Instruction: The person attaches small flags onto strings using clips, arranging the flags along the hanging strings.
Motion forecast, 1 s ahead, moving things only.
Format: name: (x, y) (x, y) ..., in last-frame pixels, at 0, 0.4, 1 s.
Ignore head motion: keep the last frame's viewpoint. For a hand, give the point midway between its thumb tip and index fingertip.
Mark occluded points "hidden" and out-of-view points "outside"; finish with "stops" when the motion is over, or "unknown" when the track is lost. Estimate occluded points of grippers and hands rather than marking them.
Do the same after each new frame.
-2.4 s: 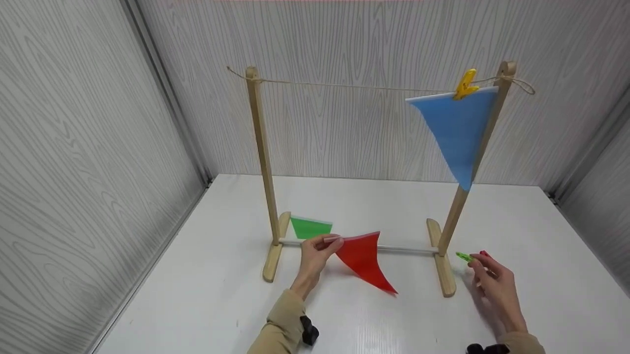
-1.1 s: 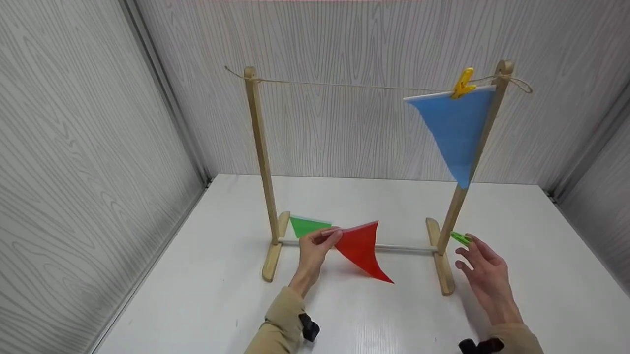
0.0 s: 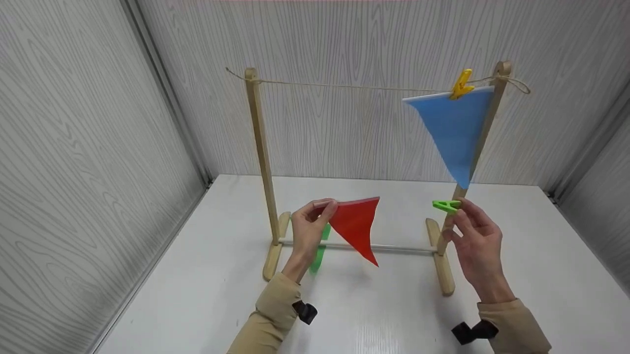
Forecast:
red triangular flag: (357, 222) (358, 216) (356, 196)
green clothespin: (446, 206) (437, 186) (421, 153)
left hand: (332, 199) (330, 189) (328, 169)
right hand: (452, 203) (443, 182) (428, 149)

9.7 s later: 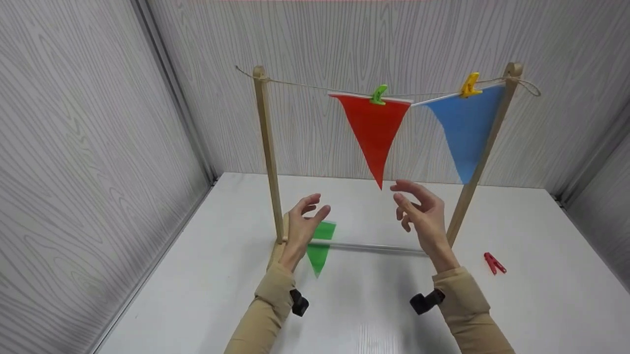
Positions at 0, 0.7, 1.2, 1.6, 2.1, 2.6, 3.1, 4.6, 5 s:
green triangular flag: (319, 240) (319, 240) (319, 240) (319, 240) (316, 236) (332, 253) (332, 254) (355, 281) (353, 280)
left hand: (322, 196) (317, 224) (320, 235) (322, 242) (327, 250) (333, 252) (330, 255) (337, 258) (324, 249)
right hand: (391, 185) (385, 229) (384, 237) (384, 238) (381, 242) (379, 249) (379, 250) (378, 252) (376, 254)

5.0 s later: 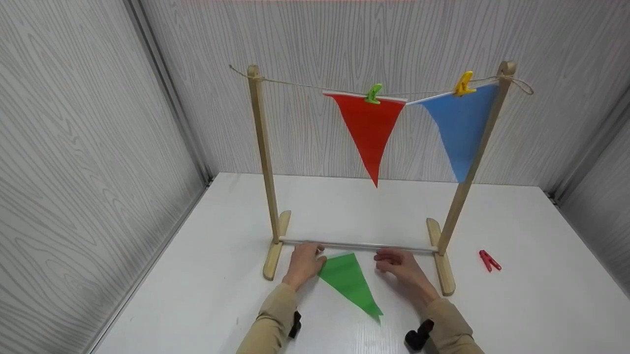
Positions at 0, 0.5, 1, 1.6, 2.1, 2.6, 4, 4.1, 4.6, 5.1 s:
green triangular flag: (349, 279) (350, 279) (351, 278) (352, 275) (361, 273) (365, 280) (365, 278) stops
left hand: (320, 249) (316, 253) (316, 255) (319, 251) (327, 249) (338, 250) (336, 255) stops
right hand: (373, 253) (373, 254) (372, 254) (373, 252) (372, 250) (373, 250) (400, 242) (415, 238) (483, 244) (482, 255)

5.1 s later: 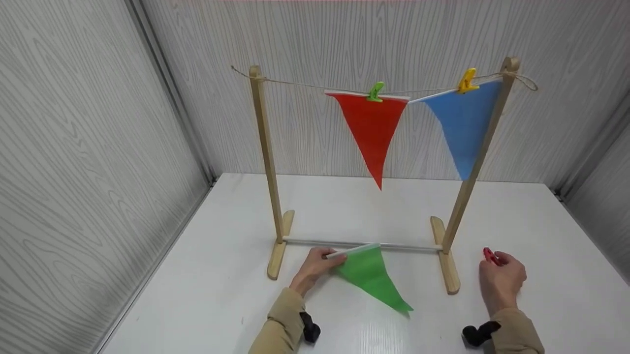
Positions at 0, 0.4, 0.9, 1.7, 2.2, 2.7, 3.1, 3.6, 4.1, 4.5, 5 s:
green triangular flag: (372, 273) (372, 274) (371, 274) (370, 274) (370, 273) (370, 272) (361, 266) (348, 244) (336, 216) (323, 200) (307, 183)
red clothespin: (491, 257) (467, 256) (472, 244) (470, 246) (464, 244) (469, 240) (471, 234) (467, 228) (455, 220) (442, 214) (414, 186)
left hand: (339, 255) (339, 256) (338, 254) (339, 255) (339, 255) (339, 254) (333, 243) (320, 221) (304, 196) (291, 177) (277, 155)
right hand: (487, 253) (466, 252) (468, 241) (471, 238) (468, 233) (479, 232) (478, 226) (473, 220) (463, 212) (450, 205) (421, 174)

